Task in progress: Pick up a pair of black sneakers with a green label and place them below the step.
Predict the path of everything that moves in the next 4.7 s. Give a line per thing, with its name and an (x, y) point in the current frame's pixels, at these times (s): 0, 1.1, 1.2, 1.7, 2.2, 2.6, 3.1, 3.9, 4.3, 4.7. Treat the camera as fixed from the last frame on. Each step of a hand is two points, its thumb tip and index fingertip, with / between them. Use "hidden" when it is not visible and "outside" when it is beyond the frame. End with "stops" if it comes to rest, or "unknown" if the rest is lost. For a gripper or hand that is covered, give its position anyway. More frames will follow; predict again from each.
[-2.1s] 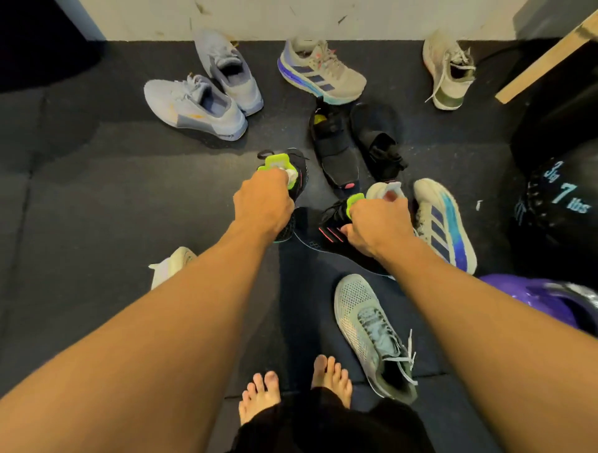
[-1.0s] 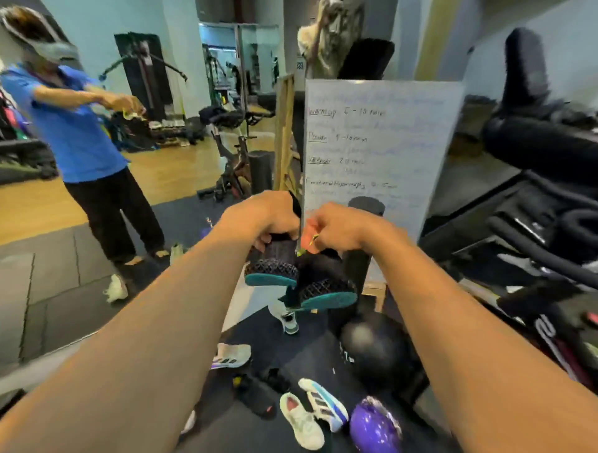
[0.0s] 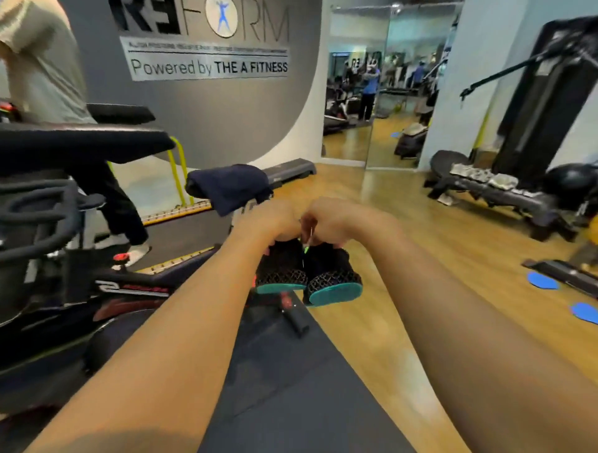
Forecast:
black sneaker with green collar: (281, 267) (457, 185) (462, 179) (478, 154) (490, 145) (492, 139) (490, 138) (474, 159) (467, 176) (461, 195)
black sneaker with green collar: (331, 275) (477, 184) (483, 178) (492, 153) (505, 144) (503, 139) (497, 139) (478, 162) (472, 178) (465, 198)
left hand: (299, 230)/(287, 229) (469, 175)/(463, 172) (473, 171)/(467, 169) (489, 153)/(480, 152) (499, 148)/(492, 147) (497, 147)/(494, 142) (491, 143)/(491, 143) (475, 163)/(473, 161) (468, 178)/(467, 176) (461, 198)/(460, 196)
right hand: (309, 240)/(306, 245) (477, 179)/(475, 183) (483, 174)/(477, 179) (494, 154)/(488, 158) (504, 147)/(499, 148) (500, 145)/(499, 144) (495, 142)/(493, 143) (477, 162)/(476, 162) (471, 178)/(470, 178) (463, 199)/(463, 198)

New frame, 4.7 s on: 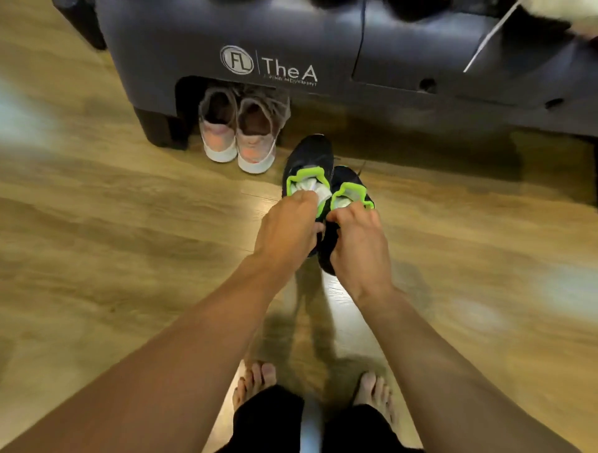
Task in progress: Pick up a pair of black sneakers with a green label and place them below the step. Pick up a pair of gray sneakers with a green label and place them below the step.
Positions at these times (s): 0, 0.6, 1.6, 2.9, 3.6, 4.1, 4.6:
black sneaker with green collar: (307, 182) (302, 137) (304, 122) hidden hidden hidden hidden
black sneaker with green collar: (345, 207) (330, 143) (338, 125) hidden hidden hidden hidden
left hand: (322, 220)/(311, 211) (304, 162)/(305, 151) (315, 150)/(312, 135) unknown
right hand: (340, 233)/(330, 218) (325, 159)/(318, 150) (327, 155)/(328, 134) unknown

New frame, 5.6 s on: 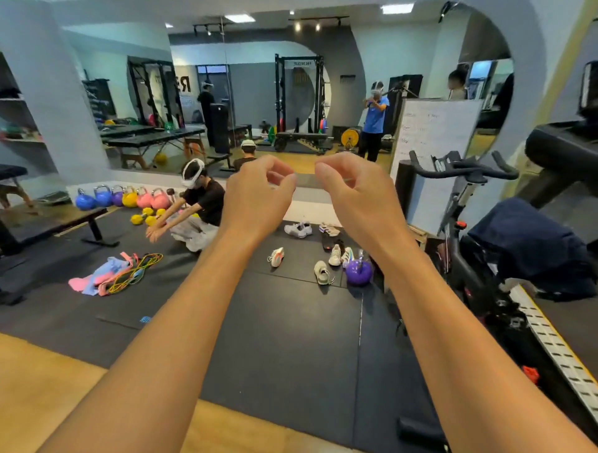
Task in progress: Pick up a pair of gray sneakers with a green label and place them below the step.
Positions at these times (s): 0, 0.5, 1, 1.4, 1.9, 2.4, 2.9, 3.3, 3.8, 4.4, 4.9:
gray sneaker with green heel: (322, 273) (322, 273) (322, 273) (322, 273) (322, 273) (322, 273) (322, 268) (320, 241) (336, 212) (346, 217) (351, 228)
left hand: (293, 170)/(295, 168) (316, 153)/(317, 154) (324, 152)/(325, 153) (327, 153)/(328, 154) (326, 191)/(326, 192) (326, 253)/(325, 255) (326, 271)/(324, 272) (325, 240)/(323, 239) (338, 214)/(335, 213) (346, 217)/(345, 217) (350, 230)/(348, 229)
right hand: (319, 161)/(308, 160) (337, 150)/(334, 151) (341, 151)/(339, 153) (331, 152)/(329, 154) (331, 187)/(330, 189) (328, 245)/(326, 246) (326, 256)/(324, 258) (326, 230)/(325, 231) (340, 203)/(340, 205) (354, 214)/(353, 216) (361, 237)/(364, 236)

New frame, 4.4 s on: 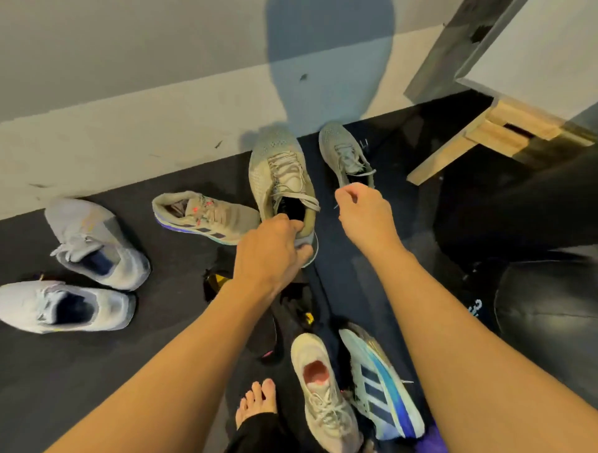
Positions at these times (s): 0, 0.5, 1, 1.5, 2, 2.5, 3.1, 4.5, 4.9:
gray sneaker with green heel: (283, 190) (300, 187) (347, 150) hidden hidden hidden hidden hidden hidden
gray sneaker with green heel: (346, 161) (347, 165) (413, 189) hidden hidden hidden hidden hidden hidden
left hand: (310, 241)/(299, 241) (316, 224)/(308, 226) (395, 220)/(372, 220) unknown
right hand: (339, 188)/(333, 197) (350, 211)/(356, 195) (426, 230)/(436, 232) unknown

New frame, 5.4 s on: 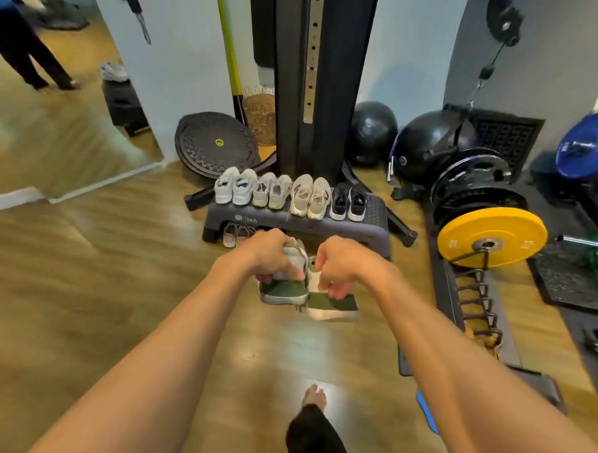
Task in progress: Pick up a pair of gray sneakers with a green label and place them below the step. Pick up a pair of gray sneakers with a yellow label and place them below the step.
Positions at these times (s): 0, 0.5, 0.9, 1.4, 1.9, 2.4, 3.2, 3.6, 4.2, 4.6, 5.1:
gray sneaker with green heel: (285, 276) (277, 210) (277, 234) (289, 248) (290, 242) (291, 240) (281, 212) (281, 212) hidden hidden hidden
gray sneaker with green heel: (330, 291) (299, 222) (292, 241) (300, 254) (301, 244) (302, 242) (296, 221) (296, 221) hidden hidden hidden
left hand: (306, 279)/(294, 262) (289, 224)/(287, 215) (284, 251)/(281, 245) (293, 261)/(290, 258) (291, 254)/(290, 252) (290, 252)/(290, 245) (258, 136)/(260, 135) outside unknown
right hand: (322, 287)/(320, 276) (296, 223)/(294, 218) (291, 252)/(291, 244) (299, 264)/(298, 259) (300, 252)/(299, 248) (299, 252)/(299, 247) (278, 135)/(273, 136) outside unknown

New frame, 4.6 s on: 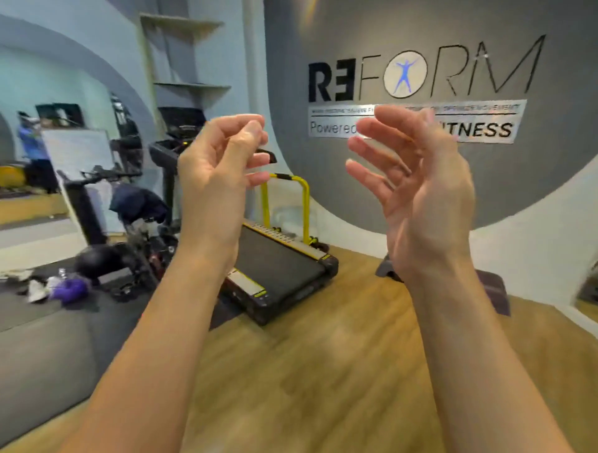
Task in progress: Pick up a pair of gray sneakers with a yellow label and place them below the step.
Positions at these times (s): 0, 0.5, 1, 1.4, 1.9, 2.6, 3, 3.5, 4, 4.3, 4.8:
left hand: (252, 127)/(265, 123) outside outside outside outside outside outside outside outside outside outside
right hand: (421, 119)/(374, 117) (68, 134)/(39, 134) outside outside outside outside outside outside outside outside outside

